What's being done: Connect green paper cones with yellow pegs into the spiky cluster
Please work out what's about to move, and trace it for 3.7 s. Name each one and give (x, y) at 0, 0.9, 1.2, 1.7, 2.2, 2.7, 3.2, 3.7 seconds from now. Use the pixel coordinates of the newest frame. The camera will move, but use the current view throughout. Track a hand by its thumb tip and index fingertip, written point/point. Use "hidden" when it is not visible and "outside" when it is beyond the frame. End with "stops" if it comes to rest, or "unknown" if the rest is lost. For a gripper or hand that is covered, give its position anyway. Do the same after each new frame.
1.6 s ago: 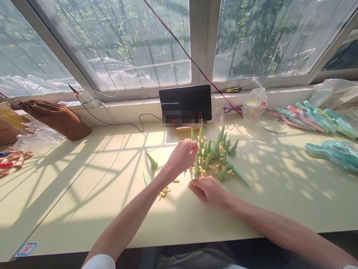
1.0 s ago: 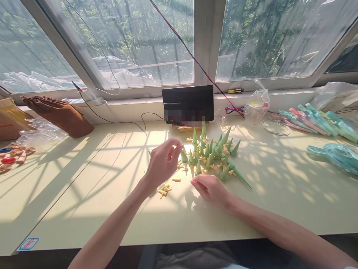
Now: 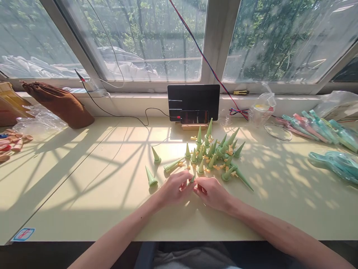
right hand: (196, 187)/(201, 194) (233, 135)/(234, 138) (228, 135)/(230, 138) (229, 136)/(232, 138) (229, 136)/(232, 137) (228, 134)/(229, 136) (229, 134)/(230, 136) (229, 135)/(236, 142)

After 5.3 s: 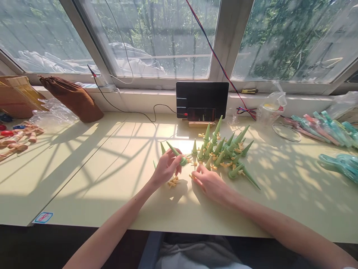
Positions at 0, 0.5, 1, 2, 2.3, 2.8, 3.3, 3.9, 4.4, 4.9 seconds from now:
green paper cone: (177, 154) (190, 163) (191, 162) (192, 165) (193, 166) (193, 165) (192, 164) (193, 170) (192, 164) (193, 166)
left hand: (183, 155)/(181, 157) (195, 168)/(187, 173) (194, 163)/(195, 165) (196, 166)/(193, 172) (196, 168)/(193, 172) (196, 170)/(193, 173) (195, 170)/(195, 172) (195, 173)/(197, 173) (196, 168)/(194, 172) (196, 171)/(195, 176)

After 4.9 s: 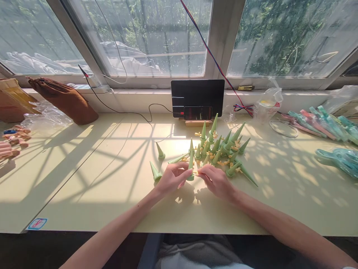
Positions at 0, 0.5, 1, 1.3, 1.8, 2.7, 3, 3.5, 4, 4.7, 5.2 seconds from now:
green paper cone: (191, 166) (192, 170) (193, 171) (192, 167) (194, 166) (193, 168) (193, 168) (193, 165) (194, 165) (196, 171) (195, 167)
left hand: (194, 170)/(193, 175) (193, 173)/(196, 170) (193, 175)/(197, 171) (193, 172)/(195, 169) (194, 176)/(198, 168) (196, 176)/(196, 178) (195, 174)/(196, 177) (195, 174)/(199, 171) (196, 176)/(199, 176) (192, 176)/(202, 167) (193, 174)/(200, 168)
right hand: (201, 174)/(199, 177) (197, 174)/(200, 180) (197, 175)/(202, 180) (197, 170)/(200, 179) (198, 170)/(202, 181) (199, 172)/(207, 183) (201, 175)/(204, 183) (201, 171)/(199, 175) (202, 171)/(205, 180) (199, 172)/(202, 180) (198, 169)/(201, 180)

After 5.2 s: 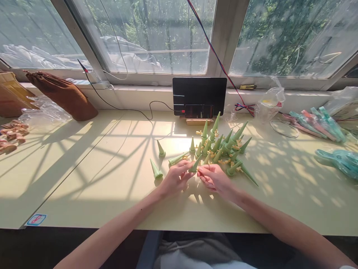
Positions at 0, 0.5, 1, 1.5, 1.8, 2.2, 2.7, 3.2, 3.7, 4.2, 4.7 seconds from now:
green paper cone: (195, 166) (194, 166) (194, 165) (194, 165) (193, 166) (190, 173) stops
left hand: (193, 173)/(200, 166) (195, 174)/(200, 171) (195, 173)/(195, 179) (195, 173)/(199, 175) (195, 172)/(194, 177) (185, 162)/(186, 166) (184, 160)/(185, 164) (177, 155)/(178, 162) (180, 170)/(177, 174) (177, 178)/(172, 183) (177, 173)/(176, 180)
right hand: (199, 168)/(201, 179) (199, 170)/(209, 182) (200, 171)/(209, 180) (199, 170)/(207, 180) (199, 171)/(206, 181) (198, 174)/(201, 181) (198, 173)/(197, 178) (202, 169)/(210, 177) (204, 172)/(201, 174) (201, 175)/(197, 174) (203, 172)/(199, 173)

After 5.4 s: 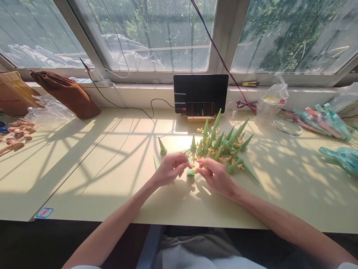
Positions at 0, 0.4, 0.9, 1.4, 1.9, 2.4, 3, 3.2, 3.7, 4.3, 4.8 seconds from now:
green paper cone: (191, 170) (191, 170) (191, 170) (191, 171) (191, 170) (190, 170) (190, 170) (189, 170) (187, 160) stops
yellow peg: (191, 166) (195, 168) (197, 166) (201, 162) (200, 163) stops
left hand: (191, 163)/(190, 166) (193, 167)/(192, 170) (193, 164)/(192, 168) (192, 165)/(190, 167) (195, 172)/(196, 165) (194, 172)/(195, 169) (195, 174)/(195, 171) (195, 174)/(195, 169) (191, 170)/(191, 163) (191, 170)/(192, 162) (192, 171)/(195, 159)
right hand: (200, 169)/(196, 164) (200, 169)/(197, 171) (202, 167)/(200, 168) (205, 164)/(203, 164) (204, 164)/(203, 164) (204, 165)/(203, 164) (204, 165)/(202, 165) stops

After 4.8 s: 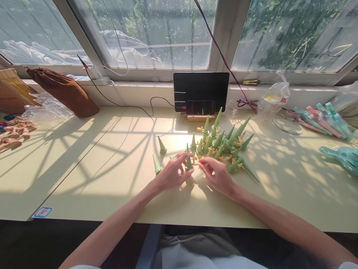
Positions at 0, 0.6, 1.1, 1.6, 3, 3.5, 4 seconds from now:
left hand: (192, 170)/(195, 158) (193, 170)/(189, 144) (194, 169)/(195, 154) (194, 169)/(196, 166) stops

